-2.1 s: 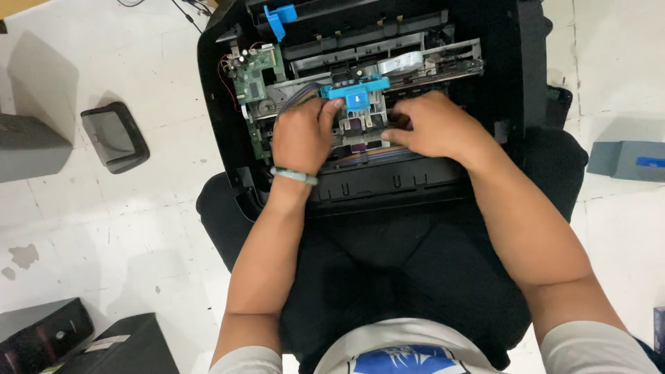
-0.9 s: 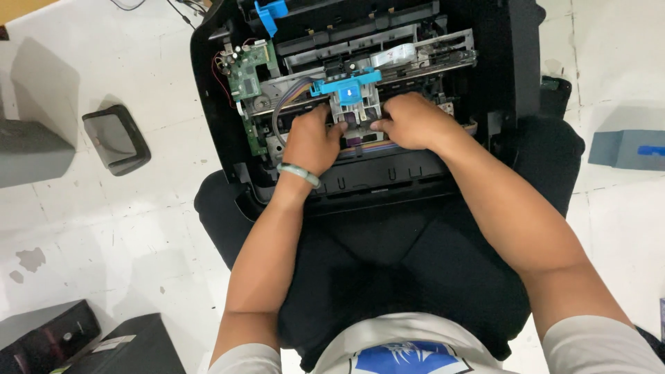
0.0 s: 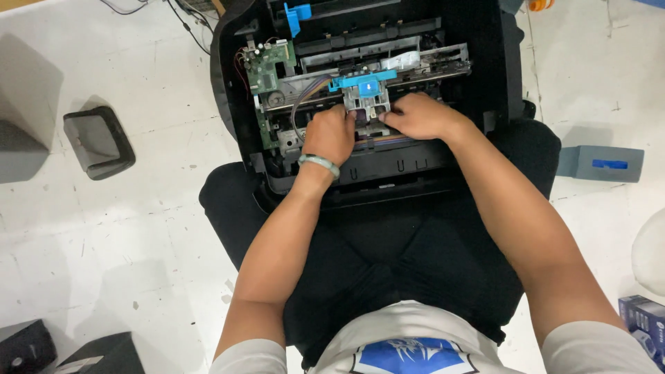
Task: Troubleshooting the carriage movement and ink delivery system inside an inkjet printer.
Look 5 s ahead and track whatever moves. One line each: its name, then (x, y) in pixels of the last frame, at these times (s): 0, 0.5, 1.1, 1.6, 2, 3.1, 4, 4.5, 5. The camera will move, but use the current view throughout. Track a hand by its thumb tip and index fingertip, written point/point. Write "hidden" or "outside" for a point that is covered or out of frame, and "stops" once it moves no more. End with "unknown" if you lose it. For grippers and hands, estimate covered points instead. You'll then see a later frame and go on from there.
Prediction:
blue cartridge cover with ink tubes: (365, 82) (365, 82) (365, 82) (365, 82) (365, 82) (365, 82) (362, 83) (361, 106) (356, 102)
gray printhead carriage: (368, 106) (368, 106) (366, 106) (365, 106) (364, 109) (371, 109) (362, 120) stops
left hand: (353, 114)/(346, 116) (355, 117)/(347, 119) (356, 119)/(348, 128) (354, 121)/(345, 113) (344, 117)/(341, 105) (365, 122)/(360, 108) (345, 92)/(345, 73) (349, 122)/(347, 117) (353, 123)/(346, 83)
right hand: (383, 119)/(394, 131) (385, 120)/(394, 118) (379, 127)/(404, 102) (383, 124)/(394, 96) (383, 126)/(394, 100) (386, 125)/(389, 105) (375, 79)/(370, 63) (375, 121)/(378, 105) (367, 122)/(366, 85)

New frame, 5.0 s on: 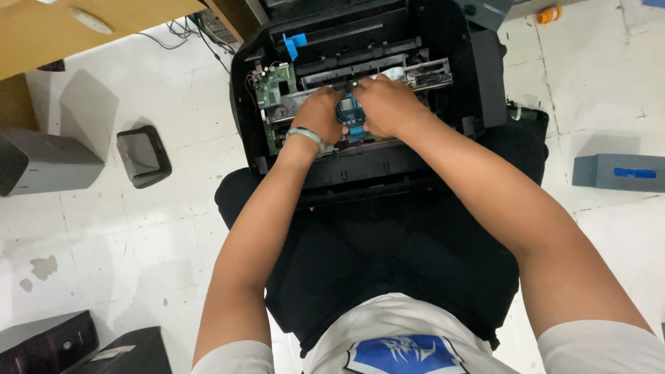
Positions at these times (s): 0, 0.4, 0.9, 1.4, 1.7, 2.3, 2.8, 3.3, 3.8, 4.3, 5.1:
left hand: (348, 131)/(342, 96) (345, 129)/(339, 95) (327, 120)/(323, 78) (264, 159)/(234, 136) (260, 165)/(245, 147) (263, 162)/(249, 142) (262, 164)/(251, 147) (265, 163)/(252, 147) (264, 162)/(251, 144) (260, 159)/(247, 139) (259, 158)/(248, 140)
right hand: (361, 129)/(359, 97) (367, 130)/(356, 100) (409, 66)/(412, 32) (422, 126)/(427, 101) (362, 149)/(354, 101) (369, 136)/(359, 97) (373, 133)/(351, 97) (374, 130)/(355, 93) (380, 134)/(353, 92) (380, 135)/(347, 89) (372, 136)/(351, 90)

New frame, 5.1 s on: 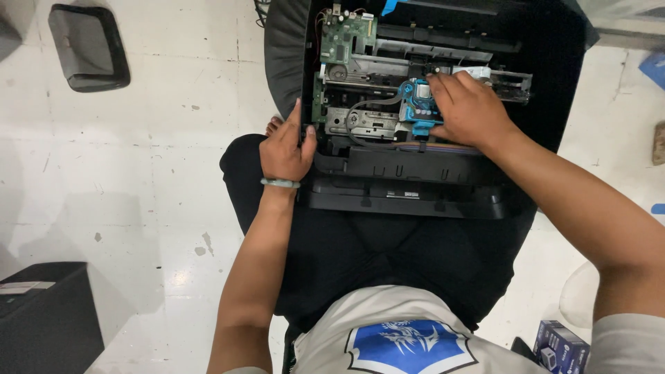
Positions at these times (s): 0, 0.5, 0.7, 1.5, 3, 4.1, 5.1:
black inkjet printer: (434, 99) (434, 99) (434, 100) (434, 110) (469, 99) (478, 91) (451, 108)
blue cartridge cover with ink tubes: (424, 103) (423, 102) (423, 102) (433, 110) (442, 101) (447, 99) (448, 109)
gray printhead carriage: (418, 123) (417, 122) (417, 122) (427, 129) (438, 122) (445, 117) (439, 128)
left hand: (308, 126)/(302, 100) (309, 124)/(299, 102) (310, 123)/(301, 99) (310, 134)/(292, 103) (412, 125)/(436, 83) (420, 126)/(445, 80) (421, 129)/(451, 83)
right hand: (428, 132)/(431, 78) (432, 131)/(429, 75) (432, 130)/(431, 74) (623, 167)/(627, 149) (535, 155)/(535, 139) (541, 152)/(534, 141) (525, 155)/(532, 141)

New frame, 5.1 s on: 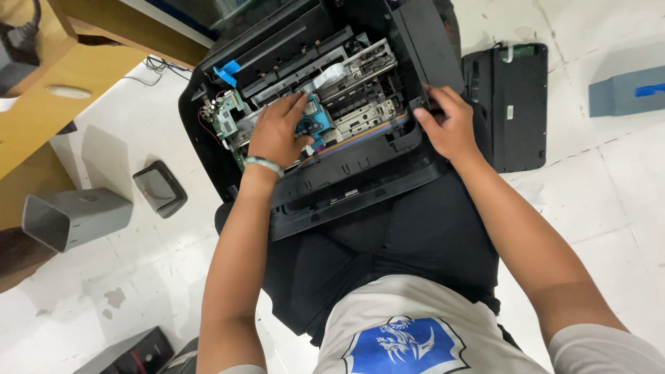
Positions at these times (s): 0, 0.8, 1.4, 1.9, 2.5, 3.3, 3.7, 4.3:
blue cartridge cover with ink tubes: (312, 117) (307, 120) (308, 119) (304, 129) (304, 125) (298, 113) (295, 89) (289, 83)
left hand: (312, 141)/(307, 95) (299, 144)/(301, 109) (302, 142)/(300, 111) (298, 145)/(294, 109) (306, 141)/(296, 107) (288, 122)/(283, 100) (283, 99)/(283, 90) (272, 92)/(276, 88)
right hand: (416, 107)/(421, 89) (421, 96)/(435, 121) (413, 106)/(431, 104) (329, 142)/(295, 126) (306, 147)/(297, 138) (323, 107)/(304, 74) (333, 109)/(331, 101) (333, 107)/(330, 103)

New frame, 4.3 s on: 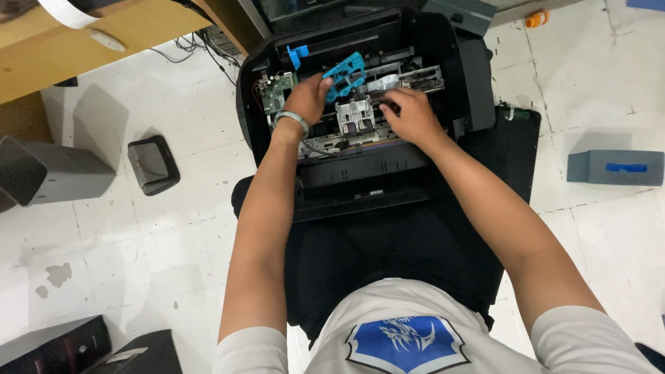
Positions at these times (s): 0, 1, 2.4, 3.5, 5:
blue cartridge cover with ink tubes: (345, 77) (317, 77) stops
left hand: (330, 80)/(330, 79) (329, 130)/(321, 120) (347, 129)/(334, 123) (349, 125)/(340, 127) (349, 123)/(341, 126)
right hand: (382, 106)/(381, 101) (369, 126)/(385, 124) (359, 125)/(379, 123) (359, 119)/(379, 119) (360, 123)/(381, 115)

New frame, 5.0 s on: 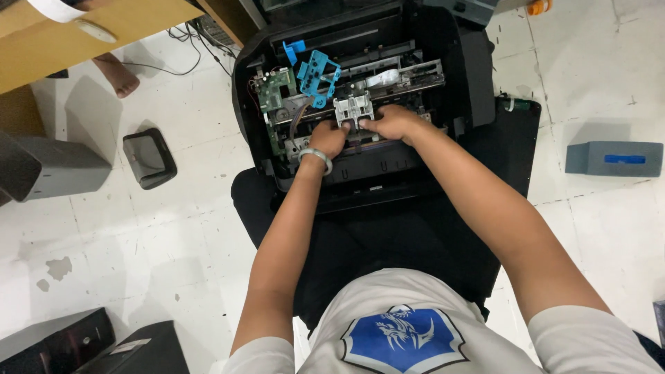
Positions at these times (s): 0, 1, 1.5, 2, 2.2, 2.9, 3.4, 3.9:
blue cartridge cover with ink tubes: (318, 77) (318, 77) (318, 77) (318, 77) (318, 77) (318, 77) (318, 78) (333, 89)
left hand: (350, 124)/(341, 126) (347, 121)/(332, 120) (344, 119)/(333, 111) (342, 115)/(329, 113) (341, 120)/(330, 115) (342, 122)/(333, 120) (302, 84)/(298, 75) (317, 107)/(325, 79)
right hand: (361, 123)/(382, 113) (358, 121)/(371, 118) (371, 102)/(376, 104) (368, 122)/(372, 116) (369, 115)/(373, 114) (373, 116)/(373, 106) (369, 62)/(366, 51) (349, 79)/(338, 63)

